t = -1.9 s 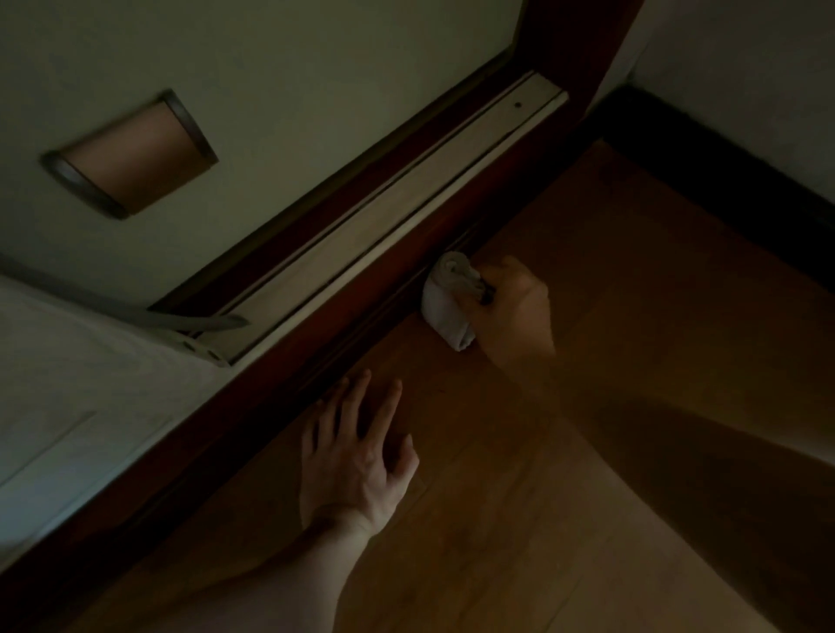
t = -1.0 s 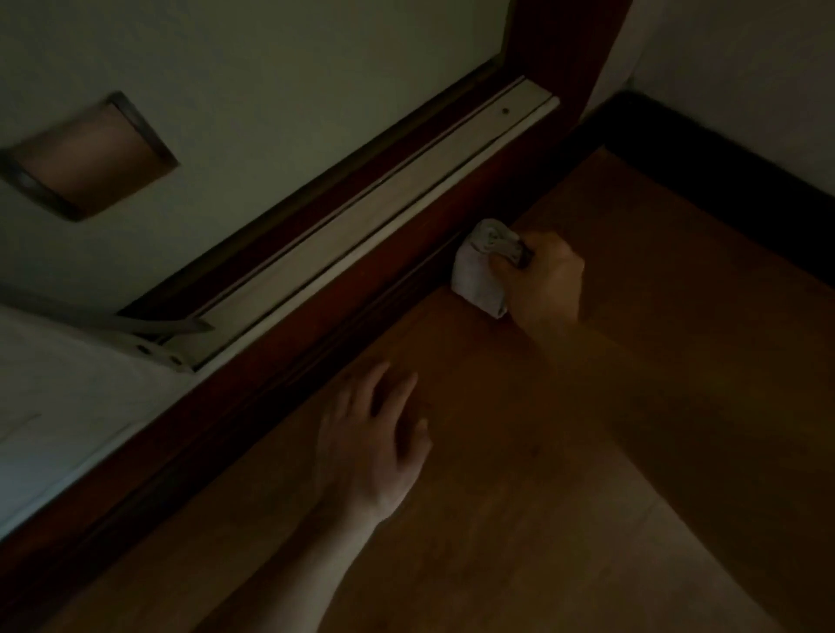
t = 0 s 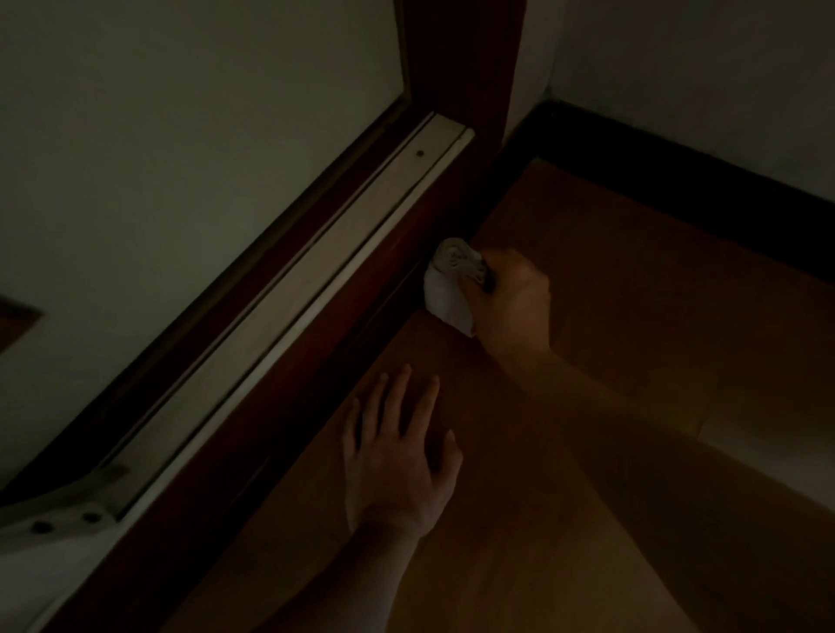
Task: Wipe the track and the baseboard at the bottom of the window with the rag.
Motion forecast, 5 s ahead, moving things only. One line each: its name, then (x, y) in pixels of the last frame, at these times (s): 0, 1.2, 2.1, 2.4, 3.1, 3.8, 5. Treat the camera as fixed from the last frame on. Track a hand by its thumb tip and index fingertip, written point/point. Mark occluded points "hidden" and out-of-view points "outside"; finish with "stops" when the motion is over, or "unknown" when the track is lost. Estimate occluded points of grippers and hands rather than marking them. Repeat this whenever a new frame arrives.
folded light gray rag: (453, 285) (465, 268) (465, 271) (453, 282) (507, 211) (470, 261) (517, 203)
left hand: (448, 434)/(430, 380) (445, 433)/(429, 380) (446, 434)/(429, 381) (445, 434)/(428, 382) (491, 388)/(461, 333) stops
right hand: (470, 273)/(471, 270) (479, 253)/(482, 256) (475, 259)/(484, 264) (467, 271)/(473, 266) (523, 197)/(528, 209) (469, 249)/(481, 248) (524, 187)/(530, 195)

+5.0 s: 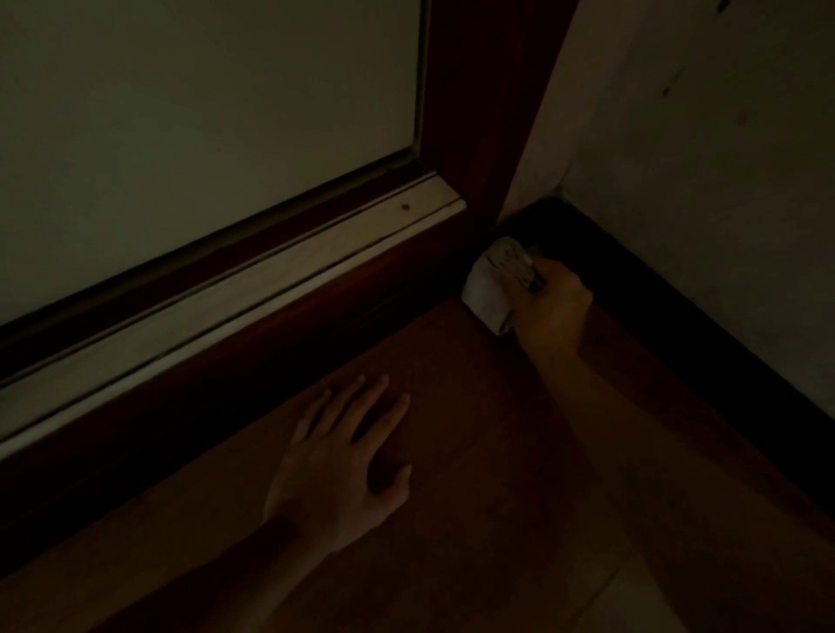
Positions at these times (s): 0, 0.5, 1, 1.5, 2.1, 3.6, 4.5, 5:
folded light gray rag: (497, 283) (494, 283) (460, 306) (538, 253) (500, 275) (569, 268) (618, 313) (670, 362)
left hand: (407, 469)/(401, 399) (407, 467)/(401, 397) (416, 457)/(410, 390) (428, 451)/(424, 383) (427, 453)/(426, 384) (488, 401)/(501, 349) stops
right hand: (508, 271)/(512, 280) (503, 270)/(510, 277) (473, 299)/(479, 301) (559, 244)/(555, 267) (506, 265)/(506, 285) (582, 263)/(592, 299) (638, 313)/(640, 347) (692, 365)/(694, 399)

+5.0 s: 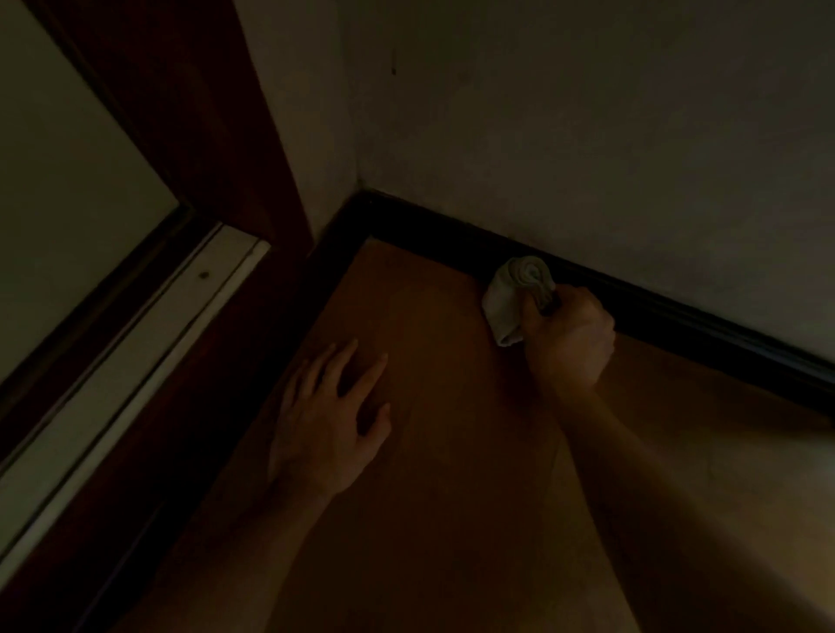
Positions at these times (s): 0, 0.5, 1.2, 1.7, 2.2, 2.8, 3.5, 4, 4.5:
folded light gray rag: (515, 298) (485, 285) (429, 263) (472, 279) (553, 310) (534, 303) (619, 336) (590, 323) (547, 306)
left hand: (386, 407)/(378, 356) (386, 409)/(379, 358) (386, 408)/(379, 357) (396, 408)/(384, 361) (475, 435)/(468, 386) stops
right hand: (531, 294)/(544, 320) (500, 281)/(516, 309) (445, 256)/(461, 286) (488, 272)/(504, 303) (569, 306)/(590, 337) (548, 298)/(567, 326) (638, 334)/(656, 363) (604, 317)/(622, 347) (563, 303)/(582, 331)

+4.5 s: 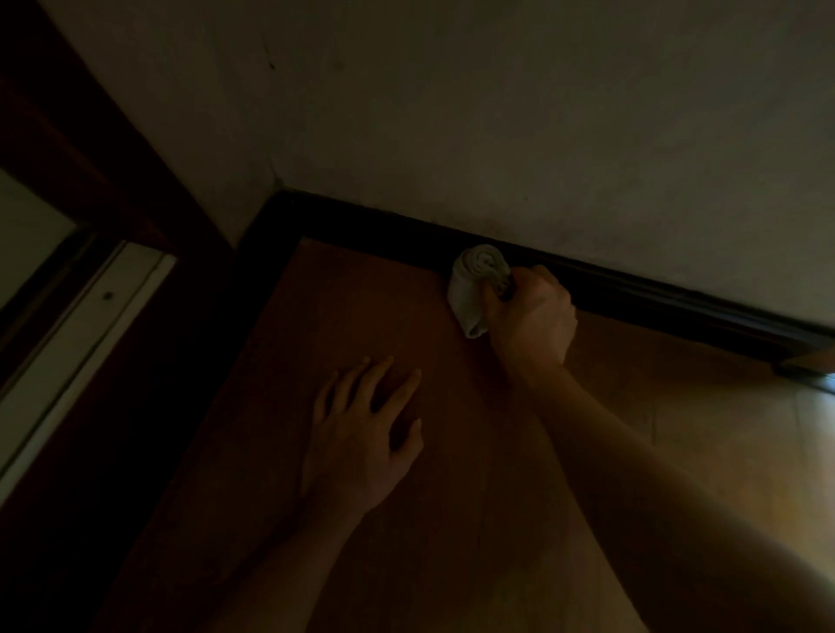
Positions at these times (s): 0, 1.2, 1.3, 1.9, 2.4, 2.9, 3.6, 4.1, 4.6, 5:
folded light gray rag: (475, 287) (541, 305) (544, 306) (601, 320) (620, 326) (667, 340) (658, 337) (594, 318) (697, 350) (702, 350)
left hand: (416, 423)/(411, 375) (498, 430)/(490, 379) (500, 429)/(492, 378) (501, 429)/(490, 379) (502, 429)/(492, 378) (501, 429)/(489, 378) (502, 429)/(491, 378) (505, 426)/(492, 378) (617, 444)/(592, 387) (626, 448)/(596, 384)
right hand: (490, 282)/(510, 308) (557, 300)/(573, 318) (560, 302)/(578, 318) (618, 314)/(633, 331) (640, 320)/(650, 340) (690, 336)/(697, 351) (679, 331)/(683, 344) (612, 312)/(620, 332) (724, 348)/(728, 358) (726, 346)/(730, 355)

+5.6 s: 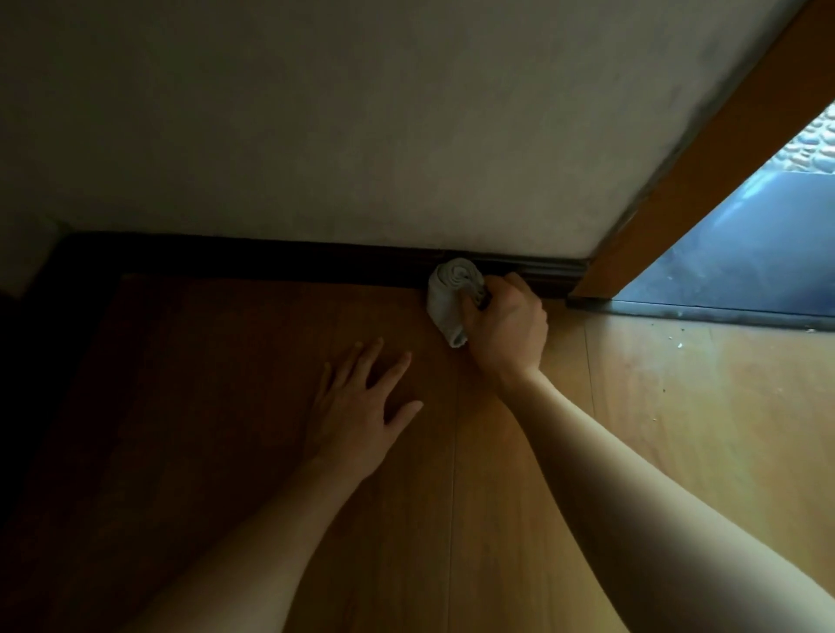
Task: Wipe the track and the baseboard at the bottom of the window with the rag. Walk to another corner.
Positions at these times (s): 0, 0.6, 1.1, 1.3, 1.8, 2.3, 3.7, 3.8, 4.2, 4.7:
folded light gray rag: (454, 299) (512, 303) (514, 303) (570, 309) (565, 308) (454, 298) hidden hidden hidden hidden
right hand: (464, 291)/(479, 302) (530, 295)/(536, 304) (533, 295)/(539, 301) (593, 303)/(595, 317) (585, 300)/(590, 311) (466, 290)/(478, 296) unknown

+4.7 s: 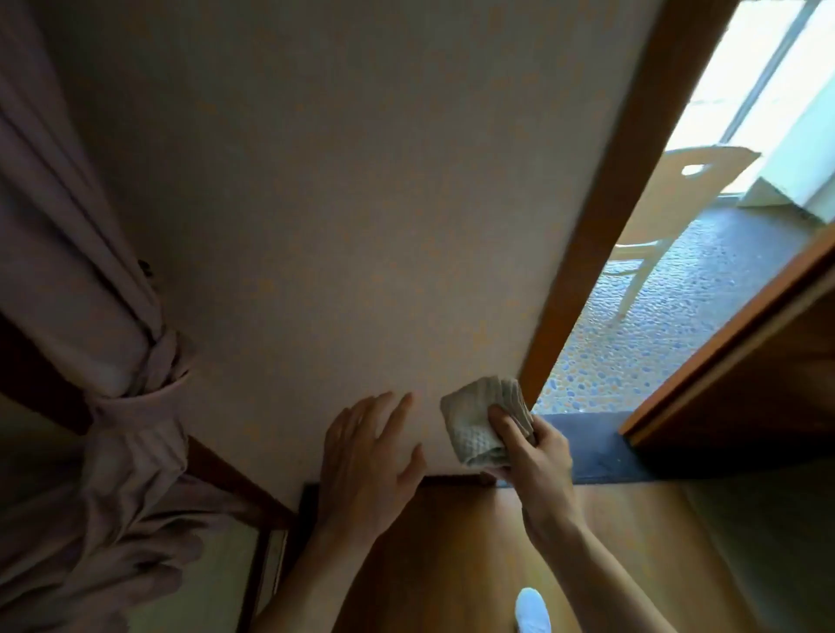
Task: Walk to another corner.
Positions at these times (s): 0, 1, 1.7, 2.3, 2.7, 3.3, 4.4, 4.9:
folded light gray rag: (485, 420) outside outside outside outside outside outside outside
left hand: (416, 448)/(406, 401) outside outside outside outside outside outside outside
right hand: (489, 413)/(487, 424) outside outside outside outside outside outside outside

